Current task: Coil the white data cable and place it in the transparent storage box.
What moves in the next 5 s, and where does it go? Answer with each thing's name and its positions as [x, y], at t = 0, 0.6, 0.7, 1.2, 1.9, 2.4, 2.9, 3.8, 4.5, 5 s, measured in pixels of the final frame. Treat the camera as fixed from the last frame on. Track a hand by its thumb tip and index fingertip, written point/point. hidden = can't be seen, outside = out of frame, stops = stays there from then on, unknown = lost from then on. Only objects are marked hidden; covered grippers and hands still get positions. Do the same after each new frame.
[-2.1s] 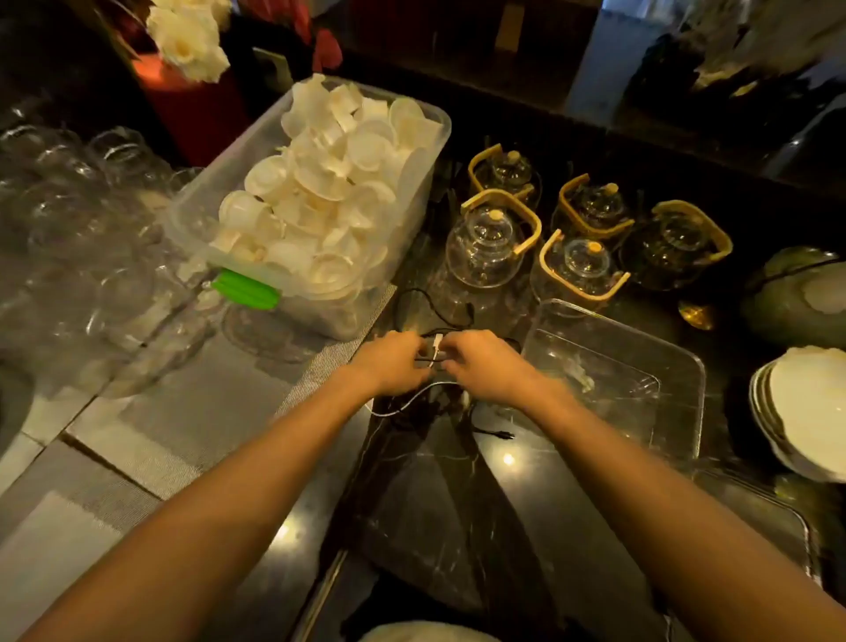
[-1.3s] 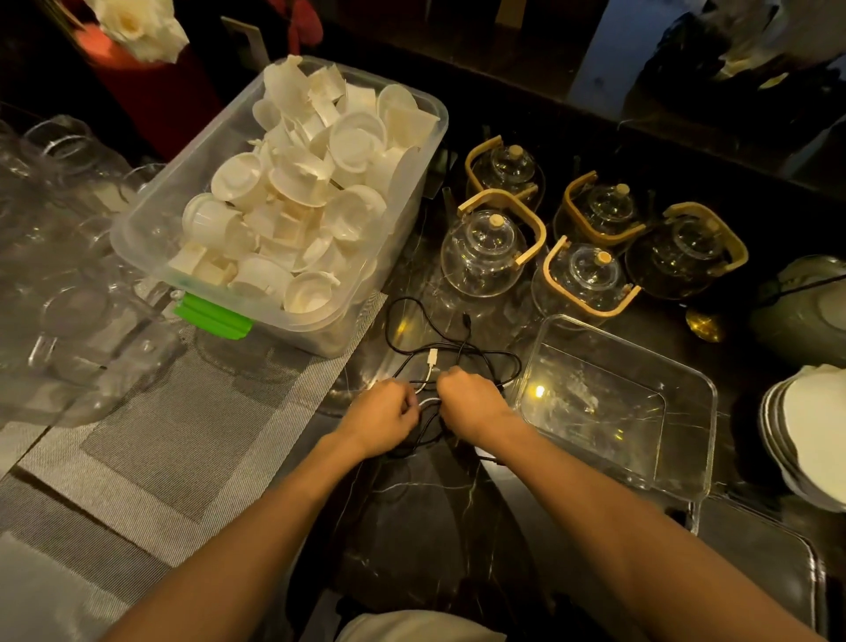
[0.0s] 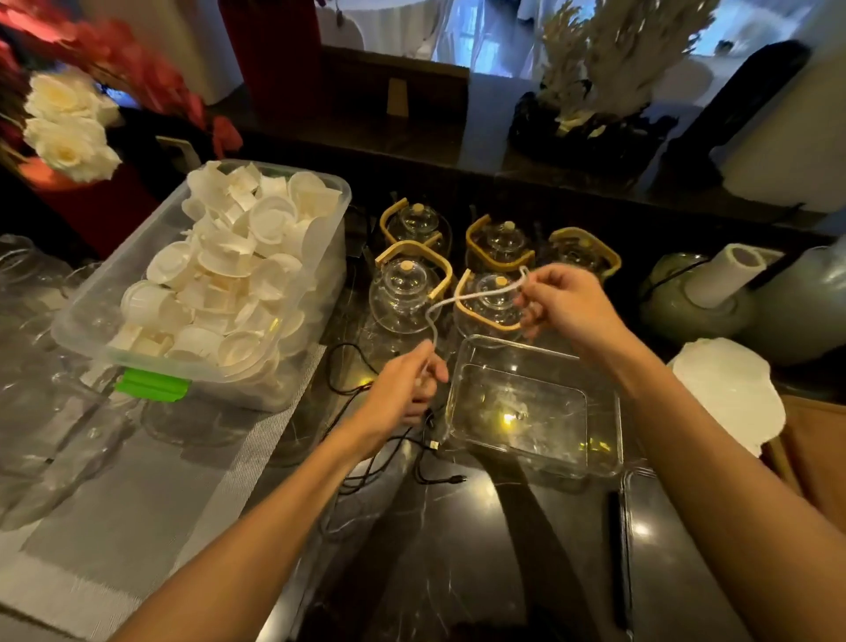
white data cable: [463, 298] [518, 346] [514, 349] [523, 365] [513, 345] [528, 354] [519, 355] [529, 374] [523, 383] [525, 370]
left hand: [438, 347]/[448, 377] [509, 390]/[525, 371] [512, 391]/[527, 371] [541, 350]/[566, 382] [532, 326]/[542, 285] [519, 362]/[544, 353] [530, 343]/[575, 339] [535, 343]/[557, 380] [541, 344]/[540, 371] [515, 339]/[525, 373]
right hand: [528, 293]/[523, 299] [605, 341]/[583, 311] [569, 343]/[543, 307] [530, 323]/[527, 353] [518, 365]/[512, 395] [548, 343]/[542, 349] [540, 336]/[532, 351] [536, 340]/[537, 355] [541, 347]/[533, 372] [537, 345]/[530, 369]

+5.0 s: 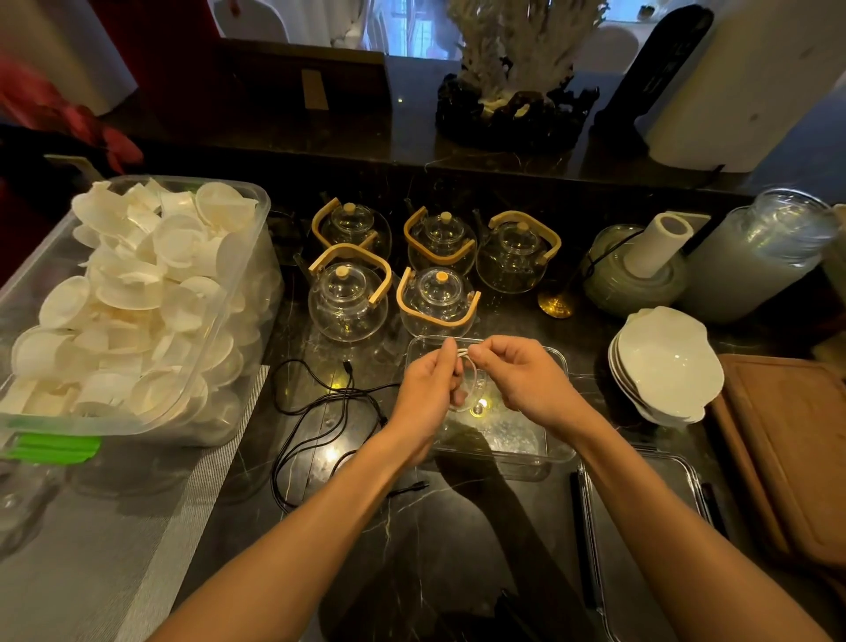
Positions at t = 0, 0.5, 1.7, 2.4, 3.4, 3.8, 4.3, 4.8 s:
white data cable: [465, 372] [470, 369] [461, 386] [452, 394] [433, 376] [448, 381] [447, 370] [441, 390]
left hand: [452, 341]/[465, 375] [458, 345]/[459, 381] [445, 347]/[458, 383] [434, 355]/[460, 385] [416, 336]/[423, 359] [447, 334]/[446, 363] [443, 330]/[449, 358] [448, 338]/[463, 384]
right hand: [474, 344]/[471, 369] [482, 329]/[483, 352] [466, 372]/[452, 378] [457, 388]/[453, 374] [471, 364]/[451, 358] [464, 370]/[449, 370] [451, 382]/[439, 381] [451, 379]/[448, 370]

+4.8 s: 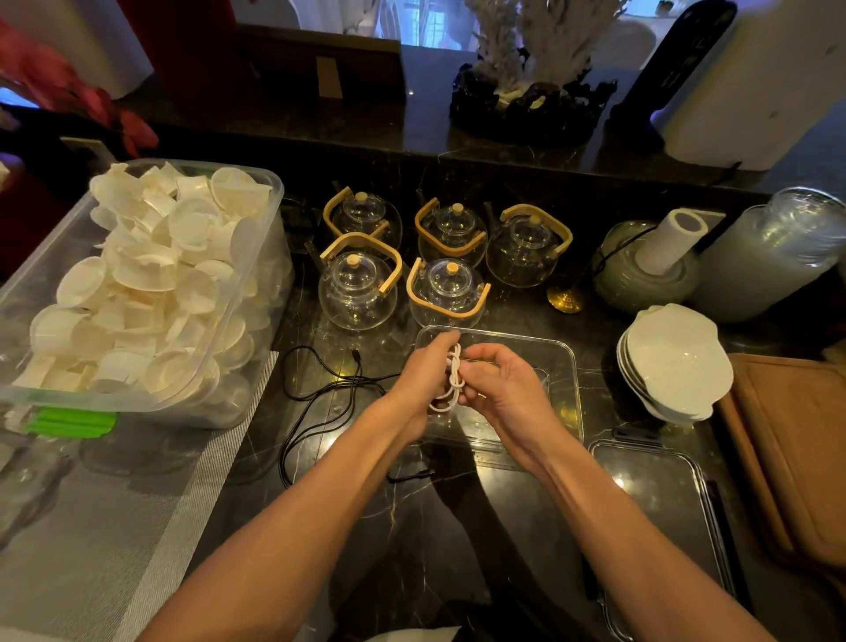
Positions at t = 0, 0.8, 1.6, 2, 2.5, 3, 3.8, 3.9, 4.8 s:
white data cable: [451, 379] [448, 359] [442, 357] [454, 358] [458, 345] [456, 344] [459, 359] [458, 358] [468, 367]
left hand: [458, 327]/[473, 372] [442, 316]/[449, 326] [418, 317]/[439, 339] [438, 331]/[458, 356] [439, 327]/[456, 357] [441, 333]/[459, 350] [450, 339]/[464, 362] [444, 334]/[458, 358] [455, 372]/[465, 375]
right hand: [461, 367]/[457, 358] [449, 393]/[433, 370] [446, 374]/[431, 377] [463, 360]/[446, 359] [474, 353]/[454, 351] [470, 350]/[464, 350] [454, 391]/[448, 379] [452, 393]/[448, 377] [469, 382]/[475, 386]

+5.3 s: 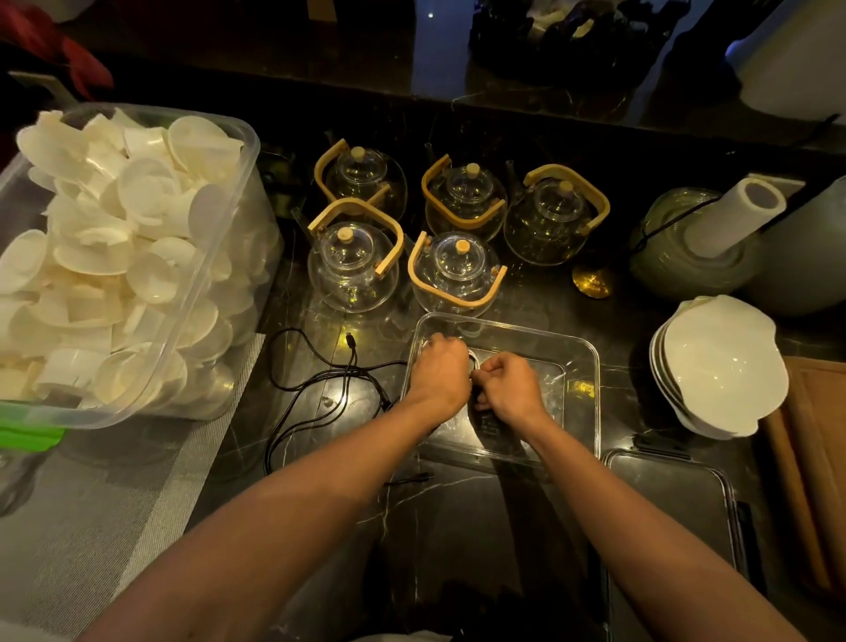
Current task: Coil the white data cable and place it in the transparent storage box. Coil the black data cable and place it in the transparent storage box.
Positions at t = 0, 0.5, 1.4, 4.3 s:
white data cable: [472, 361] [446, 361] stops
black data cable: [326, 418] [326, 418] [348, 433] hidden
left hand: [455, 370]/[451, 351] [401, 341]/[409, 331] [364, 443]/[366, 442] unknown
right hand: [479, 373]/[484, 376] [478, 375]/[469, 381] [395, 498]/[396, 474] unknown

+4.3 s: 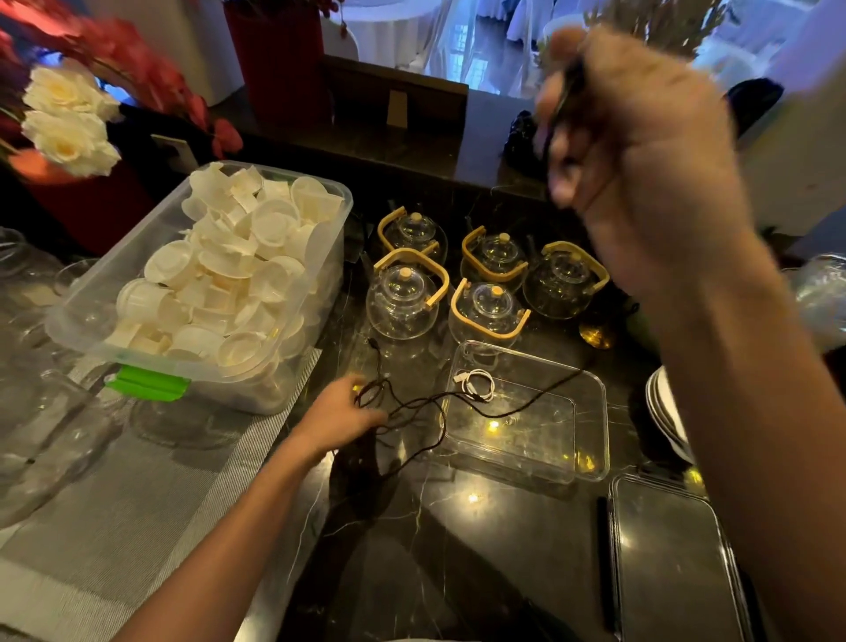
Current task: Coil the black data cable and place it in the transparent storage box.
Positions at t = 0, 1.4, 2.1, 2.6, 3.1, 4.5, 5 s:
black data cable: hidden [591, 487] [568, 419] [533, 407] [509, 372] [520, 382] [508, 386]

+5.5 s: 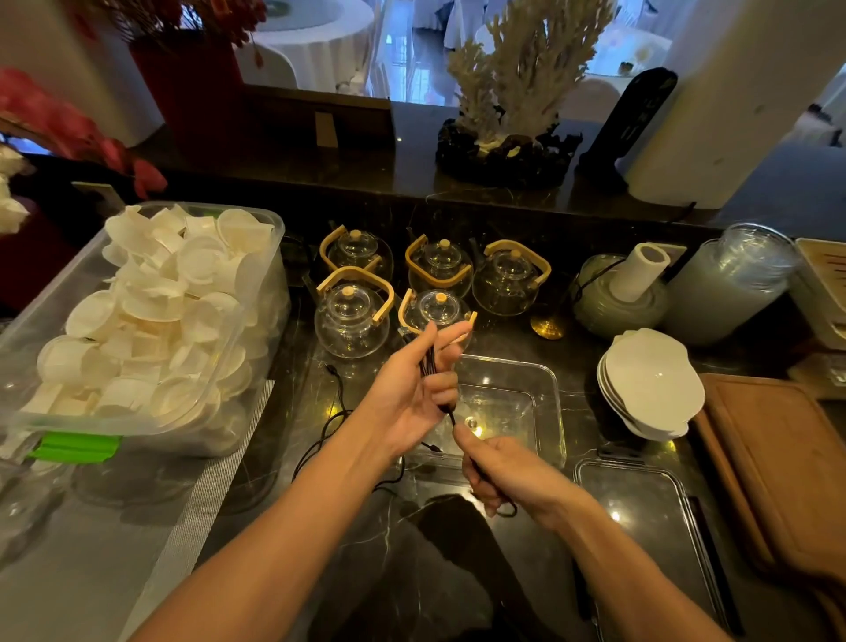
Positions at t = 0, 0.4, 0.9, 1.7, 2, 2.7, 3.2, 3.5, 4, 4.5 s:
black data cable: [436, 377] [445, 428] [451, 383] [471, 411] [467, 426] [463, 425] [454, 419] [457, 421] [462, 421] [464, 410]
left hand: [436, 329]/[472, 333] [476, 398]/[500, 433] [445, 351]/[478, 372] [472, 367]/[437, 396] [466, 378]/[448, 412] [471, 362]/[455, 395] [456, 369]/[455, 397] [459, 377]/[463, 404] [456, 384]/[462, 408] [451, 377]/[464, 396]
right hand: [449, 426]/[476, 481] [476, 382]/[497, 414] [459, 409]/[449, 417] [474, 420]/[465, 419] [465, 425]/[445, 420] [464, 426]/[454, 422] [464, 426]/[452, 427] [445, 438]/[444, 429] [460, 415]/[457, 396] [519, 384]/[517, 370]

